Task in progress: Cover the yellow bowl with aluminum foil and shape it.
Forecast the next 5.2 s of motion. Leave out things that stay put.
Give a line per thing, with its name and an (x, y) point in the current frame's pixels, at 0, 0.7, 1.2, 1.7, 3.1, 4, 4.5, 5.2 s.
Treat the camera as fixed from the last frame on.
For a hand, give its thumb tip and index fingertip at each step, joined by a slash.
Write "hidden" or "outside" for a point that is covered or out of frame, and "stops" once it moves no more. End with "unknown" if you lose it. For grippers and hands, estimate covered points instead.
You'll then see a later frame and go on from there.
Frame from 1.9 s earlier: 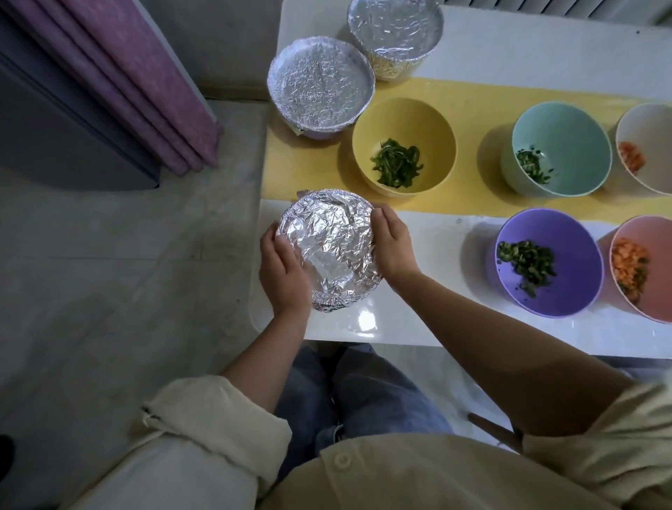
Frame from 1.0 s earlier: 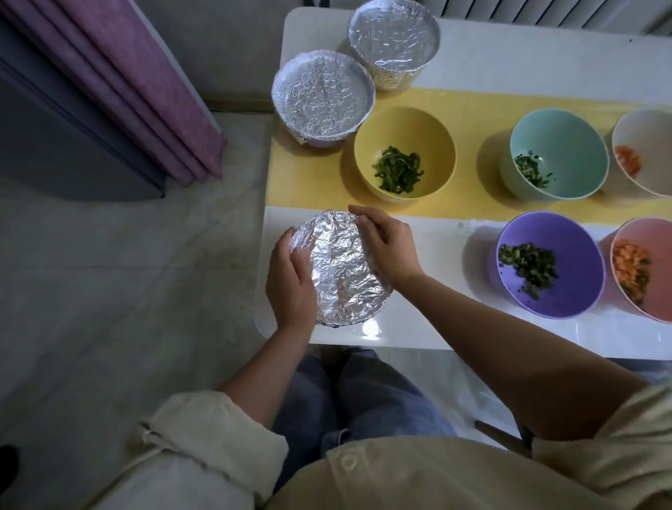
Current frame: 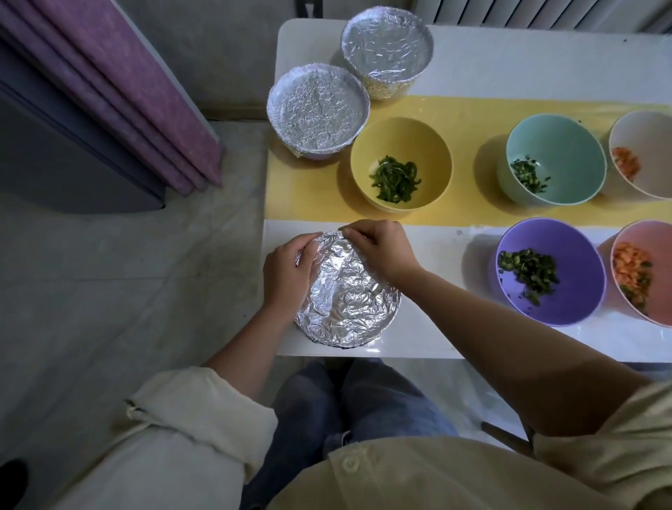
foil-covered bowl: (346, 289) (351, 279) (350, 277) (348, 277) (349, 277) (347, 271) stops
left hand: (314, 241)/(323, 236) (305, 233)/(304, 223) (296, 258)/(293, 277) (296, 275)/(286, 309) (303, 292)/(300, 315) (308, 280)/(299, 302) (306, 290)/(304, 310) (299, 294)/(308, 314)
right hand: (346, 230)/(343, 237) (380, 233)/(374, 230) (327, 292)/(321, 287) (319, 323)/(326, 322) (328, 323)/(331, 328) (330, 322)/(331, 323) (318, 318)/(321, 322) (315, 316)/(326, 321)

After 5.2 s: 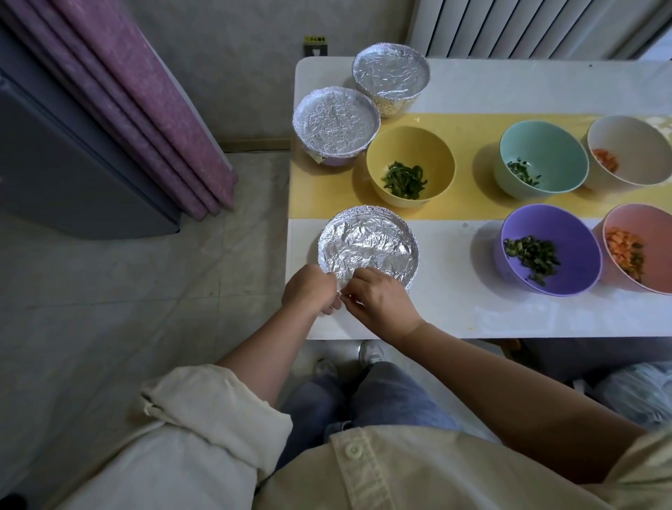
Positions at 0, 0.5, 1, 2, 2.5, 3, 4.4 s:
left hand: (326, 278)/(335, 296) (331, 280)/(337, 298) (316, 267)/(319, 296) (324, 271)/(324, 296) (327, 288)/(336, 307) (326, 276)/(330, 302) (321, 286)/(331, 304)

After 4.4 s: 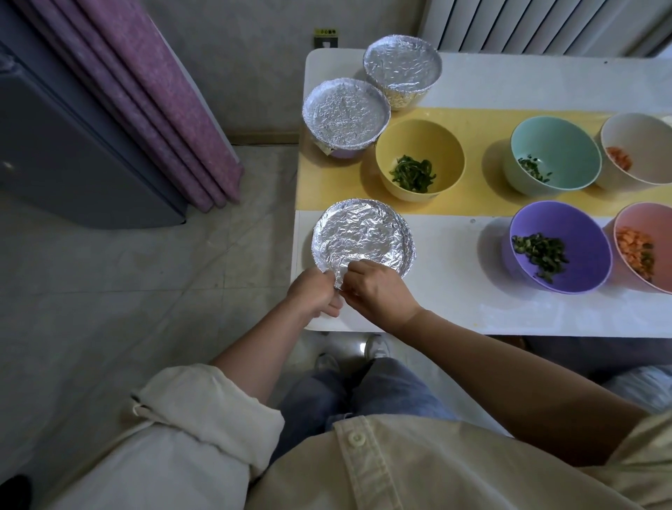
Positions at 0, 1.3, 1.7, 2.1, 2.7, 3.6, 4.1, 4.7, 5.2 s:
foil-covered bowl: (362, 246) (357, 246) (356, 245) (355, 245) (352, 244) (354, 243) (351, 245) stops
left hand: (327, 277)/(336, 295) (321, 269)/(324, 277) (324, 279)/(330, 288) (324, 277)/(333, 290) (331, 270)/(338, 281) (318, 268)/(330, 273) (330, 277)/(343, 296) (319, 271)/(328, 287) (318, 279)/(328, 288)
right hand: (343, 282)/(356, 292) (345, 296)/(353, 288) (345, 288)/(356, 294) (344, 292)/(353, 295) (347, 290)/(353, 291) (337, 289)/(348, 284) (342, 283)/(355, 291) (341, 296)/(348, 285) (345, 286)/(352, 294)

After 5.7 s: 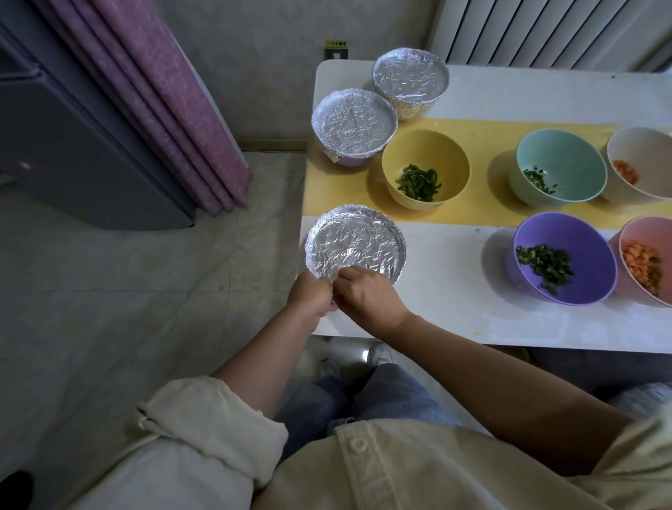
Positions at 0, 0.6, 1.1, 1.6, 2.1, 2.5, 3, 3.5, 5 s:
right hand: (344, 298)/(348, 299) (347, 288)/(353, 296) (341, 295)/(349, 296) (346, 294)/(354, 295) (338, 285)/(350, 294) (331, 292)/(342, 292) (343, 290)/(348, 295) (336, 291)/(342, 296) (332, 285)/(340, 293)

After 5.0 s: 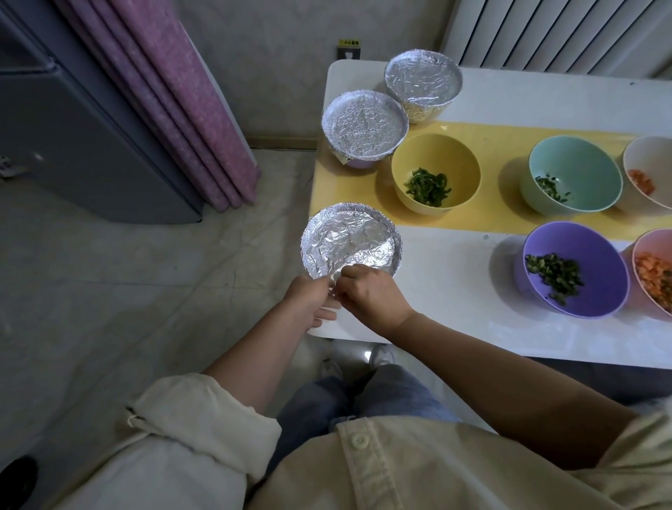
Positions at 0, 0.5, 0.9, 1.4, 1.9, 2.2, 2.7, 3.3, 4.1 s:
foil-covered bowl: (351, 249) (348, 248) (348, 247) (348, 245) (343, 242) (342, 241) (338, 244) (340, 246) (343, 249)
left hand: (331, 280)/(337, 296) (318, 277)/(323, 290) (317, 280)/(326, 292) (324, 280)/(333, 286) (324, 282)/(328, 283) (323, 278)/(329, 279) (312, 272)/(315, 278) (294, 224)/(302, 236) (308, 212)/(318, 205)
right hand: (338, 288)/(345, 296) (351, 298)/(355, 291) (342, 286)/(350, 295) (335, 286)/(345, 293) (349, 283)/(354, 287) (345, 283)/(348, 285) (340, 260)/(344, 256) (375, 213)/(361, 215) (353, 202)/(341, 196)

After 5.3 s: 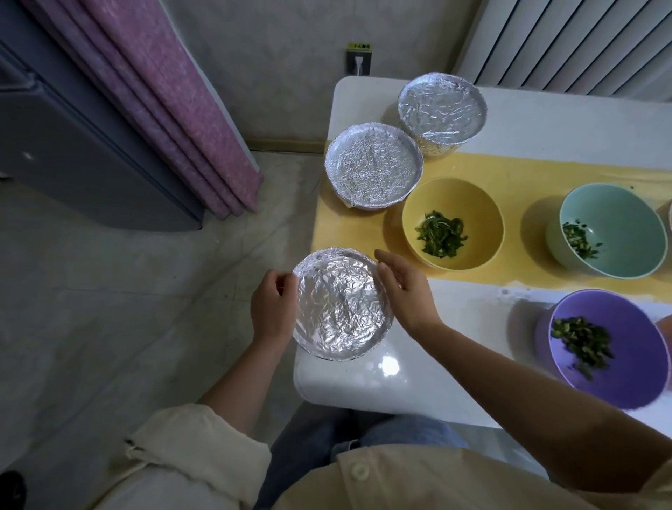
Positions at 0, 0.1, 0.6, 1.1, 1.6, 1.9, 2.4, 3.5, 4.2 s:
foil-covered bowl: (340, 304) (338, 305) (339, 304) (340, 304) (342, 305) (342, 306) (343, 304) (342, 282) (346, 276)
left hand: (292, 277)/(295, 287) (295, 275)/(296, 279) (295, 275)/(301, 293) (297, 270)/(309, 281) (306, 259)/(312, 282) (310, 261)/(317, 283) (307, 261)/(313, 288) (290, 265)/(305, 276) (296, 259)/(308, 267)
right hand: (380, 265)/(376, 253) (382, 276)/(378, 263) (380, 275)/(369, 273) (377, 263)/(368, 284) (366, 257)/(365, 278) (364, 257)/(355, 267) (358, 250)/(350, 258) (392, 256)/(372, 260) (447, 268)/(433, 260)

